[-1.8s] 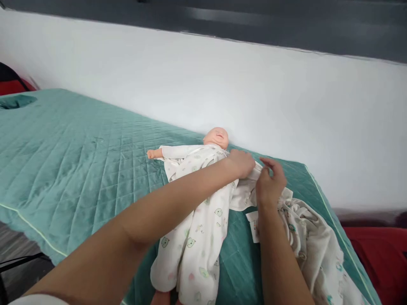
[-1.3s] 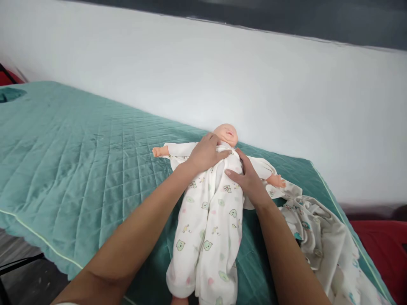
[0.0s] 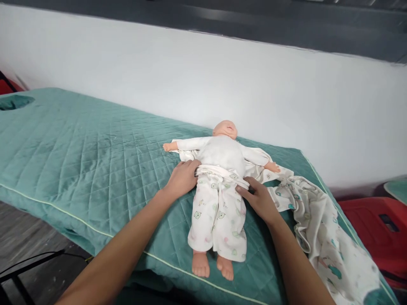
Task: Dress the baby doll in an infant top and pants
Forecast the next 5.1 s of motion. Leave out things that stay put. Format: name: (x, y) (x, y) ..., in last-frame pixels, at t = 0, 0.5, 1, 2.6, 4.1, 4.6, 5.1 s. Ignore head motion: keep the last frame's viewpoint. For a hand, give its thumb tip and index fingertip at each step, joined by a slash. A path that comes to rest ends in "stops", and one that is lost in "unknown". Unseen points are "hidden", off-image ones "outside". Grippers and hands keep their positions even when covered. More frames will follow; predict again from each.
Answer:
baby doll with white cloth body: (221, 159) (221, 159) (221, 159) (221, 159) (133, 112) (129, 116) hidden
white infant pants with green bear print: (218, 210) (217, 197) (213, 206) (212, 297) (186, 190) (186, 190) (178, 188)
white infant top with green bear print: (254, 170) (254, 170) (254, 170) (254, 170) (254, 170) (254, 170) (234, 167)
left hand: (197, 173)/(200, 169) (198, 167)/(202, 163) (193, 192)/(199, 181) outside/(177, 303) (159, 112)/(164, 121) (147, 115)/(147, 115) (195, 162)/(199, 163)
right hand: (237, 187)/(241, 189) (228, 180)/(238, 181) (226, 203)/(231, 205) outside unknown

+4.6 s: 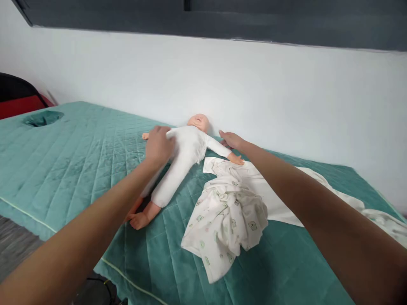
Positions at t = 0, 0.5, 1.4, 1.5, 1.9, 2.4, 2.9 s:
white infant pants with green bear print: (224, 220) (221, 223) outside outside outside outside (357, 304)
white infant top with green bear print: (277, 197) (271, 188) outside outside (356, 270) (384, 266) (361, 246)
left hand: (183, 135)/(180, 134) (247, 195)/(252, 196) unknown
right hand: (218, 130)/(220, 142) (282, 164)/(280, 166) unknown

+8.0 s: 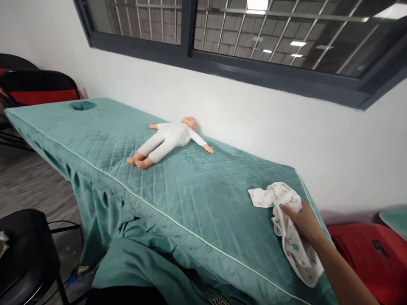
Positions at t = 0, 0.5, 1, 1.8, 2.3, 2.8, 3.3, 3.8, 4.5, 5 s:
white infant top with teal print: (267, 197) (236, 184) (226, 194) (221, 208) (217, 198) (223, 199) (234, 181) (232, 186) (245, 174) (255, 189)
white infant pants with teal print: (270, 200) (245, 197) (218, 184) (217, 191) (257, 216) (302, 245) (305, 242) (314, 257) (322, 256) (322, 256)

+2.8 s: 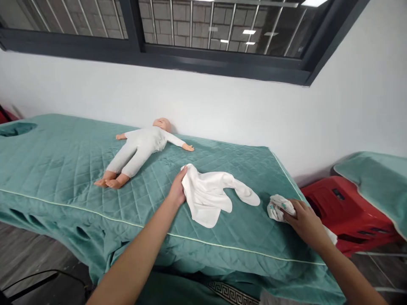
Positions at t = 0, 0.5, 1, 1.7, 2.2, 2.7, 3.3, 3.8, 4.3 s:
white infant top with teal print: (212, 193) (217, 175) (216, 180) (227, 165) (238, 176) (218, 198) (215, 193) (217, 182) (216, 180)
white infant pants with teal print: (286, 212) (287, 209) (297, 219) (303, 216) stops
left hand: (189, 165)/(192, 169) (223, 143)/(221, 144) (223, 141)/(223, 143) (194, 139)/(201, 134) (189, 141)/(187, 144) (209, 180)/(210, 177) (205, 173)/(200, 162) (206, 160)/(202, 152) (208, 157)/(202, 150)
right hand: (282, 207)/(281, 201) (275, 195)/(281, 184) (280, 206)/(282, 199) (266, 147)/(257, 142) (287, 155)/(282, 153) (214, 183)/(217, 176) (220, 178)/(228, 169) (220, 168)/(227, 160) (220, 164)/(228, 158)

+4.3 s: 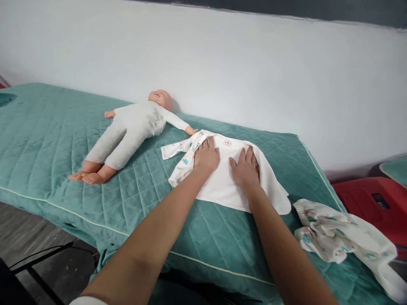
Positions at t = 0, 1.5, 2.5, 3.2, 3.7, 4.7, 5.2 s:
white infant top with teal print: (226, 174) (227, 174) (235, 175) (234, 178) (235, 176) (231, 176) (225, 177)
left hand: (217, 147)/(211, 136) (219, 150)/(212, 141) (182, 177)/(186, 173) (174, 142)/(170, 134) (186, 180)/(191, 171) (178, 165)/(179, 166) (164, 169)/(163, 161)
right hand: (233, 157)/(244, 148) (222, 151)/(232, 145) (201, 145)/(207, 139) (202, 145)/(211, 139) (201, 145)/(207, 136) (205, 143)/(207, 138) (200, 146)/(198, 138)

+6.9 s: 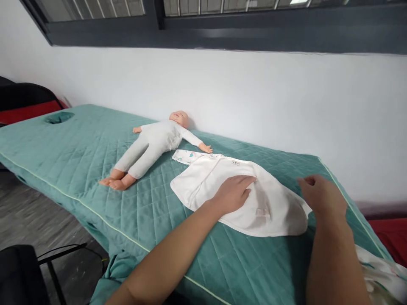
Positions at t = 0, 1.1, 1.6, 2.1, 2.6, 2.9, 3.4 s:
baby doll with white cloth body: (160, 137) (182, 142) (234, 173) (236, 176) (249, 183) (257, 190) (256, 192)
white infant top with teal print: (238, 193) (266, 204) (266, 204) (209, 194) (218, 192) stops
left hand: (249, 187)/(255, 177) (160, 136)/(173, 143) (218, 171)/(224, 171) (205, 165)/(208, 162) (203, 155)/(203, 158) (198, 156)/(199, 155) (196, 154)/(197, 153)
right hand: (299, 177)/(301, 180) (188, 115)/(199, 120) (241, 140)/(252, 140) (206, 152)/(205, 147) (211, 155)/(213, 151) (217, 160)/(220, 156) (221, 161)/(225, 160)

